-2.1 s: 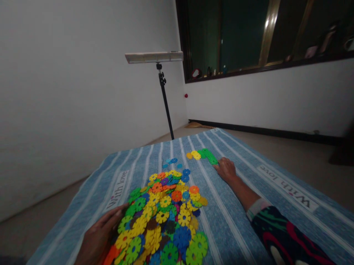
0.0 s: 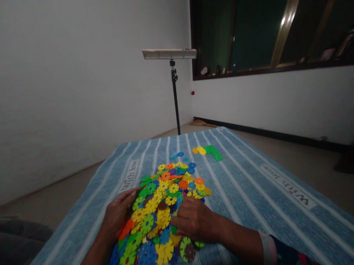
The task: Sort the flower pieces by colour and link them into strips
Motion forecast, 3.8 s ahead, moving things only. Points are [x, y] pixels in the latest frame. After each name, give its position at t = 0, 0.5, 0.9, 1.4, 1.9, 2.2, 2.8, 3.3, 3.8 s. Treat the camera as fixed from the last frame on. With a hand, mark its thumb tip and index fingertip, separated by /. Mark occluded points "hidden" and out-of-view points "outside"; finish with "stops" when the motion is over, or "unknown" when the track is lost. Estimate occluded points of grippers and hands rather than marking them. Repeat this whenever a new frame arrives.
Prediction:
green flower piece: hidden [173, 224] [212, 164] [219, 158] [220, 158] [220, 158] [221, 161] stops
right hand: [172, 239]/[178, 228] [172, 226]/[175, 227] [213, 161]/[211, 164] [220, 156]/[217, 157] [217, 161]/[221, 160] [217, 161]/[222, 161] [218, 163]/[223, 162] [206, 172]/[206, 171] [188, 175]/[180, 171]

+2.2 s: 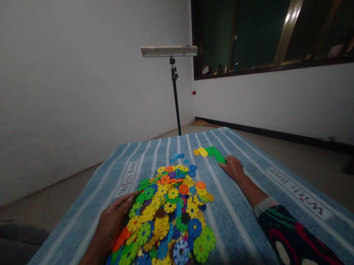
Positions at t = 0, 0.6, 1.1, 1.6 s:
right hand: [220, 164]/[225, 164] [221, 165]/[226, 164] [207, 176]/[208, 174] [189, 179]/[180, 174]

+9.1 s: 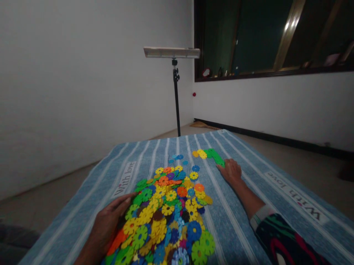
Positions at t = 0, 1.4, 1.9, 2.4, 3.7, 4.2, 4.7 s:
right hand: [218, 165]/[225, 164] [219, 167]/[225, 167] [220, 168]/[225, 168] [221, 168]/[226, 169] [196, 186]/[196, 189] [202, 182]/[200, 182] [195, 182]/[196, 183]

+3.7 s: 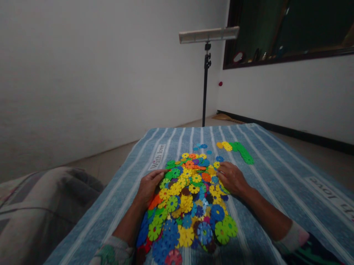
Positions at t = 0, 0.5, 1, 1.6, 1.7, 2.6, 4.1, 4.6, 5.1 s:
yellow flower piece: [217, 165] [217, 165] [217, 165] [219, 165] [222, 163] [228, 162] [227, 147] stops
right hand: [218, 172]/[217, 175] [224, 170]/[222, 170] [217, 169]/[217, 170] [220, 168]/[220, 170] [224, 166]/[223, 167] [231, 165]/[229, 165] [227, 151]/[229, 147] [230, 151]/[233, 149] [227, 149]/[230, 149]

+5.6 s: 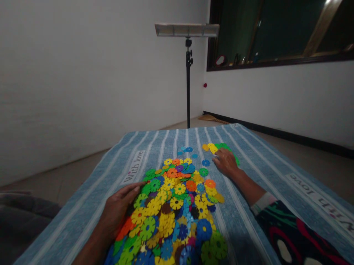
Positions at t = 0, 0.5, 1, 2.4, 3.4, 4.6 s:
right hand: [214, 158]/[215, 157] [204, 180]/[204, 182] [215, 195]/[208, 194] [224, 204]/[221, 205] [214, 203]/[215, 204] [174, 235]/[178, 236]

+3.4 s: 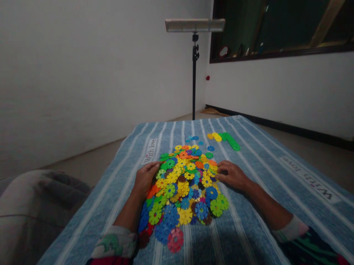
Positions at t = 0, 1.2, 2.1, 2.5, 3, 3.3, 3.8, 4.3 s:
left hand: [162, 165]/[162, 163] [162, 167]/[162, 165] [160, 167]/[162, 166] [162, 169]/[163, 167] [164, 173]/[163, 167] stops
right hand: [217, 176]/[218, 177] [188, 194]/[191, 195] [178, 197]/[177, 191] [183, 191]/[187, 187] [183, 178]/[185, 181] [169, 175]/[167, 170] [174, 172]/[177, 173] [203, 162]/[203, 168]

